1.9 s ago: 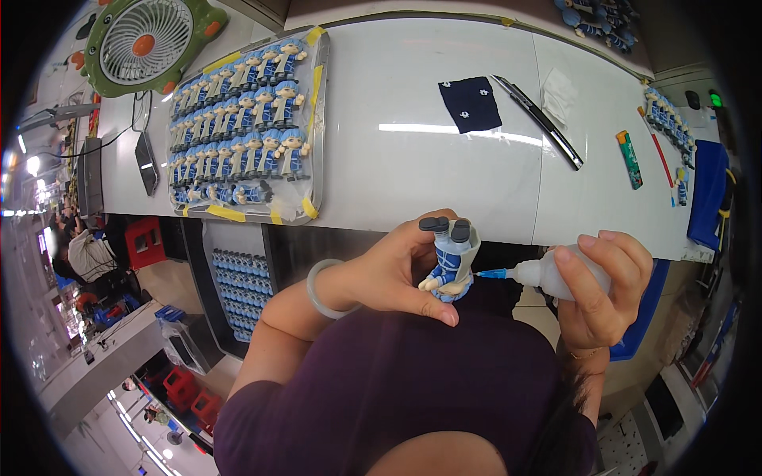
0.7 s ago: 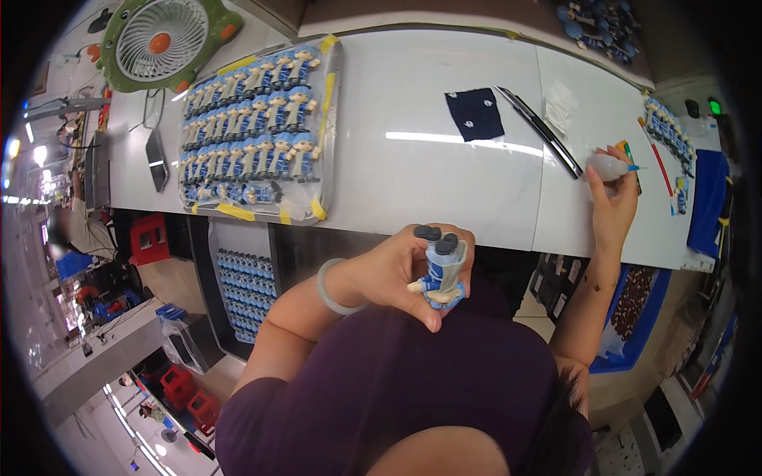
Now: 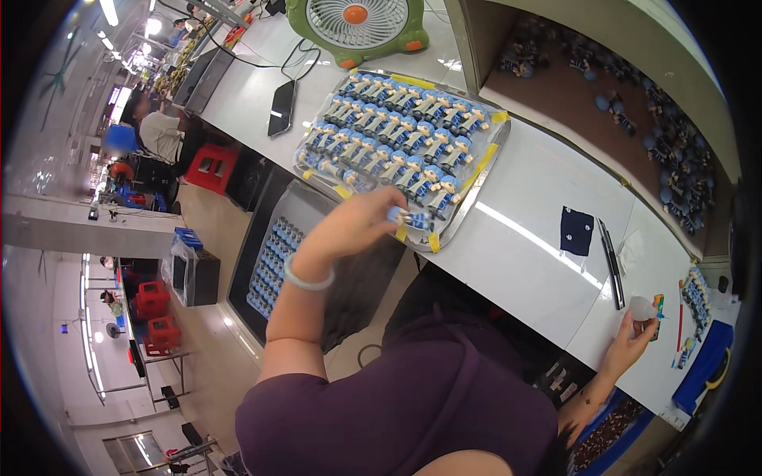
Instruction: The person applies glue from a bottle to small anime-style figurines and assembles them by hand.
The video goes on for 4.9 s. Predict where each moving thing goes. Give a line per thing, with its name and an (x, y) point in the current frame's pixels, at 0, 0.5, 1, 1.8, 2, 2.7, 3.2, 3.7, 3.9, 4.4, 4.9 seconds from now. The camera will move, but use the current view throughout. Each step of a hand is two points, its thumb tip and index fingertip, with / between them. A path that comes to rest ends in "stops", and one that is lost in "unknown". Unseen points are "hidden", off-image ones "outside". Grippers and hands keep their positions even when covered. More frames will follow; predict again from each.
glue bottle with blue needle tip: (643, 309) (639, 312) (640, 313) (647, 311) (647, 311) (647, 311) (639, 305) (636, 326) (602, 350) (597, 369) (596, 371)
blue-haired anime figurine: (607, 106) (607, 106) (608, 154) (587, 269) (576, 307) (554, 332) (545, 321) (525, 336) stops
left hand: (397, 228)/(402, 208) (409, 228)/(418, 207) (592, 128)/(605, 119) (596, 235)/(594, 254) (575, 274)/(579, 297) (544, 364)/(557, 354) (546, 346)/(559, 335) (526, 372)/(536, 343) (518, 381)/(533, 349) (517, 380)/(527, 353) (517, 381)/(536, 355)
right hand: (632, 315)/(652, 308) (625, 319)/(651, 311) (623, 316)/(647, 307) (626, 352)/(651, 343) (563, 353)/(603, 336) (598, 357)/(631, 333) (635, 315)/(665, 303) (626, 327)/(635, 310) (587, 354)/(603, 331) (594, 369)/(603, 356) (594, 375)/(598, 362)

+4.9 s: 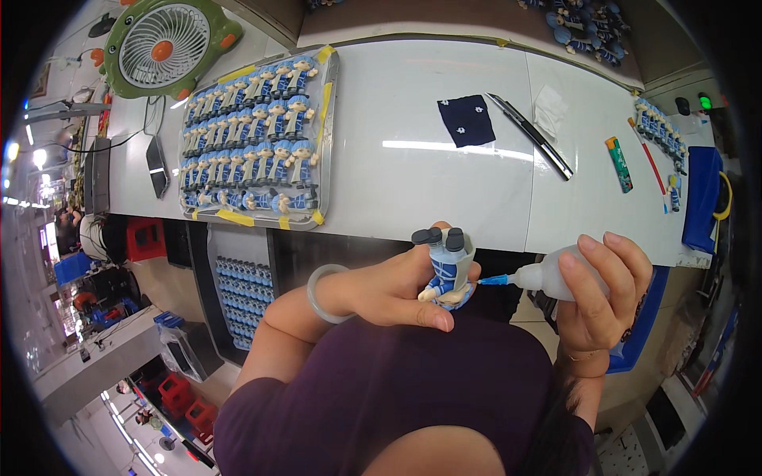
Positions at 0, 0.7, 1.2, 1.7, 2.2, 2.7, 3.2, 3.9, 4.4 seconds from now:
glue bottle with blue needle tip: (560, 275) (562, 281) (593, 249) (538, 244) (530, 244) (611, 168) stops
blue-haired anime figurine: (449, 269) (448, 270) (442, 270) (456, 264) (470, 235) (454, 203) (471, 212) (493, 237) (497, 234)
left hand: (448, 333)/(472, 284) (447, 335)/(467, 276) (443, 332)/(460, 269) (447, 314)/(473, 267) (461, 255)/(476, 221) (425, 207)/(467, 211) (458, 228)/(484, 207) (477, 253)/(493, 230) (482, 250)/(498, 229)
right hand: (564, 275)/(557, 262) (551, 288)/(556, 275) (576, 249)/(593, 227) (500, 269)/(516, 239) (480, 260)/(506, 241) (581, 163)/(600, 162) (575, 240)/(584, 232) (500, 247)/(471, 261) (501, 243)/(476, 265)

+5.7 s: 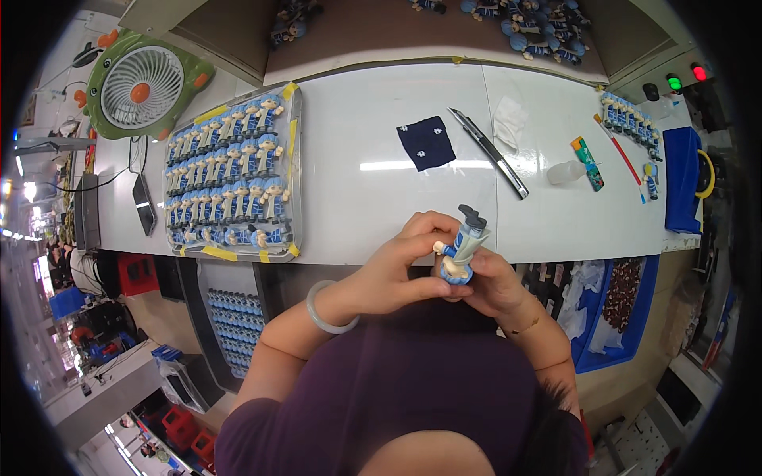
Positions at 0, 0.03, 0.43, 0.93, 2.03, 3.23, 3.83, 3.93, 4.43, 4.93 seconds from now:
glue bottle with blue needle tip: (566, 173) (566, 173) (566, 173) (570, 172) (501, 277) (508, 273) (496, 280) stops
blue-haired anime figurine: (462, 248) (460, 249) (437, 246) (431, 273) (434, 254) (434, 252) (430, 254) (429, 252) (432, 259) (437, 265)
left hand: (446, 278)/(462, 254) (449, 283)/(462, 255) (428, 295)/(446, 245) (424, 312)/(434, 272) (432, 299)/(434, 255) (433, 294)/(431, 250) (427, 290)/(422, 251) (432, 284)/(421, 247) (424, 295)/(424, 250) (425, 299)/(427, 255)
right hand: (467, 256)/(444, 273) (466, 256)/(443, 274) (572, 224)/(577, 211) (556, 175)/(578, 148) (514, 269)/(514, 255) (520, 266)/(520, 252) (494, 282)/(508, 257) (498, 281)/(504, 260) (511, 277)/(509, 264) (514, 283)/(506, 267)

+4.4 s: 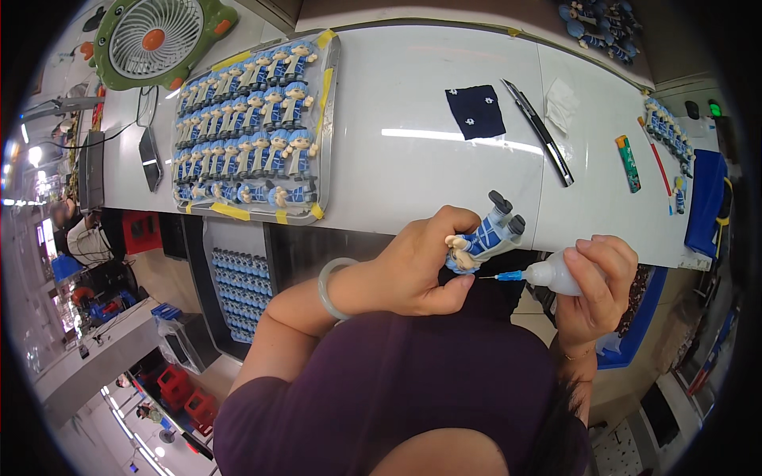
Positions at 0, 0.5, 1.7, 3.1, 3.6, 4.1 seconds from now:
glue bottle with blue needle tip: (562, 274) (559, 273) (589, 262) (564, 260) (561, 271) (559, 277)
blue-haired anime figurine: (482, 238) (486, 245) (483, 235) (459, 212) (465, 240) (469, 245)
left hand: (467, 277)/(477, 227) (467, 282)/(479, 234) (472, 278)/(479, 228) (469, 265)/(474, 202) (467, 270)/(466, 226) (470, 267)/(467, 229)
right hand: (556, 268)/(564, 255) (558, 274)/(560, 257) (558, 264)/(586, 243) (534, 274)/(554, 244) (540, 270)/(560, 249) (559, 272)/(562, 262)

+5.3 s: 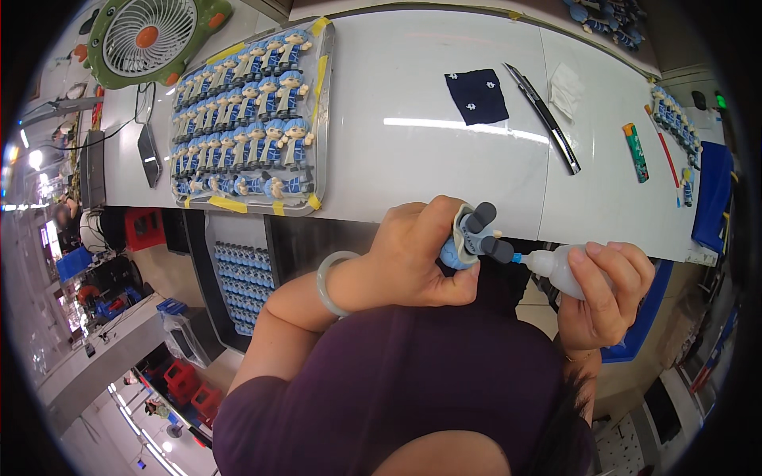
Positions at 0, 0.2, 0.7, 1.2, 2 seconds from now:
glue bottle with blue needle tip: (566, 270) (565, 270) (562, 271) (593, 265) (627, 192)
blue-haired anime figurine: (470, 239) (470, 238) (465, 239) (460, 224) (462, 219)
left hand: (467, 263)/(465, 221) (466, 266)/(463, 221) (466, 262)/(468, 220) (460, 265)/(467, 224) (460, 262)/(478, 239)
right hand: (573, 273)/(568, 255) (574, 276)/(566, 257) (574, 278)/(565, 257) (581, 258)/(593, 247) (612, 193)/(627, 179)

